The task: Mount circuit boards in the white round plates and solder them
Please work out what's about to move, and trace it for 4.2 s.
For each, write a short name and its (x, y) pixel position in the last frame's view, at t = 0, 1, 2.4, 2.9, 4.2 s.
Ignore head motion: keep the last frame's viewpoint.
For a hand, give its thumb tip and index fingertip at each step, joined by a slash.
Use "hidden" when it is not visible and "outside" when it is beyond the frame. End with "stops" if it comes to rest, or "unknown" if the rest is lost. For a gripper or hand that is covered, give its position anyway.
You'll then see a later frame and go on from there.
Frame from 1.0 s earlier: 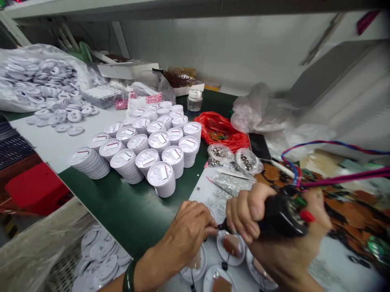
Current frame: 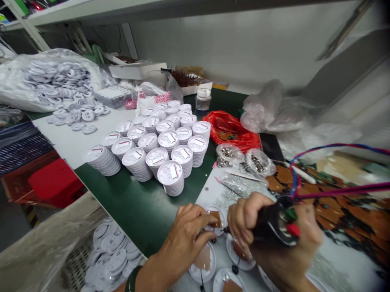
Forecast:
black corded electric screwdriver with red and green buttons: (271, 225) (257, 253) (204, 263) (294, 237) outside
left hand: (215, 233)/(221, 226) (203, 252)/(203, 255) (206, 288)/(204, 279) (201, 283)/(210, 276) (240, 275)/(234, 273)
right hand: (301, 201)/(249, 229) (302, 215)/(250, 257) (215, 241)/(187, 274) (339, 217)/(279, 234) outside

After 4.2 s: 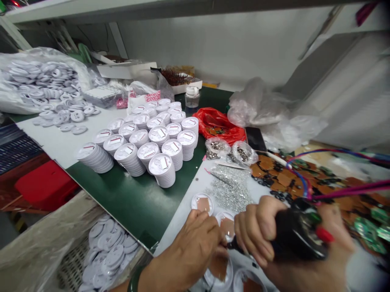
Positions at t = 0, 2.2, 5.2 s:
black corded electric screwdriver with red and green buttons: (286, 235) (321, 221) (366, 244)
left hand: (225, 247)/(220, 247) (226, 256)/(235, 261) unknown
right hand: (329, 201)/(273, 240) (364, 204)/(309, 217) outside/(345, 235)

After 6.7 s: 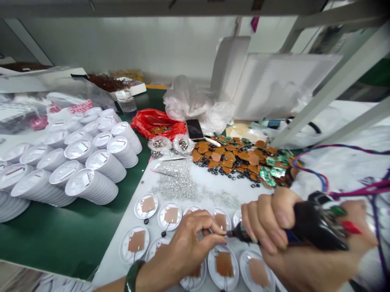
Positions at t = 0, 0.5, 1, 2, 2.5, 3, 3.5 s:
black corded electric screwdriver with red and green buttons: (302, 227) (318, 253) (281, 252) (244, 253) (255, 269) (239, 190) (264, 190)
left hand: (224, 238)/(225, 241) (225, 256)/(226, 251) (234, 290)/(227, 275) (232, 283)/(229, 275) unknown
right hand: (365, 194)/(295, 229) (375, 218)/(300, 260) (315, 220)/(264, 259) (258, 229)/(226, 263) (306, 272)/(242, 285) (260, 169)/(231, 188) (309, 169)/(254, 190)

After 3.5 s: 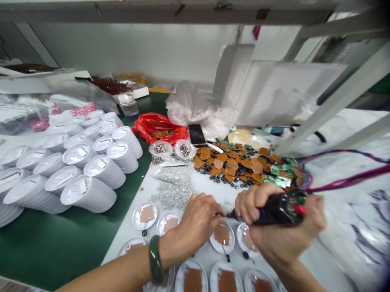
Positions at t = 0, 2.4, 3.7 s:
black corded electric screwdriver with red and green buttons: (275, 210) (315, 212) (336, 213)
right hand: (327, 190)/(264, 209) (353, 198)/(297, 206) outside/(315, 210)

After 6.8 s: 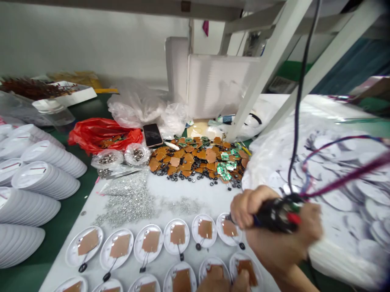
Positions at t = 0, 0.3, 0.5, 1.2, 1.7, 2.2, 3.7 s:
black corded electric screwdriver with red and green buttons: (272, 216) (238, 196) (264, 208) (296, 221) (269, 209) (271, 202) (294, 204)
right hand: (316, 204)/(257, 219) (259, 180)/(228, 197) (308, 190)/(249, 212) (346, 192)/(276, 222) (287, 188)/(252, 210) (298, 183)/(250, 205) (343, 178)/(284, 210)

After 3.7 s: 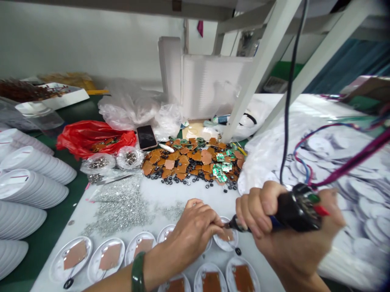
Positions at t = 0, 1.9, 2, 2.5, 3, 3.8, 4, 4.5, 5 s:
black corded electric screwdriver with red and green buttons: (288, 211) hidden (256, 209) (240, 207) (256, 214) (245, 208) (238, 208) (224, 196) (229, 205)
left hand: (223, 229)/(222, 234) (230, 256)/(229, 249) (230, 254)/(228, 246) (204, 221)/(205, 216) (214, 228)/(210, 234) (228, 253)/(226, 241) (230, 255)/(225, 244) (221, 251)/(219, 246) (204, 219)/(206, 219)

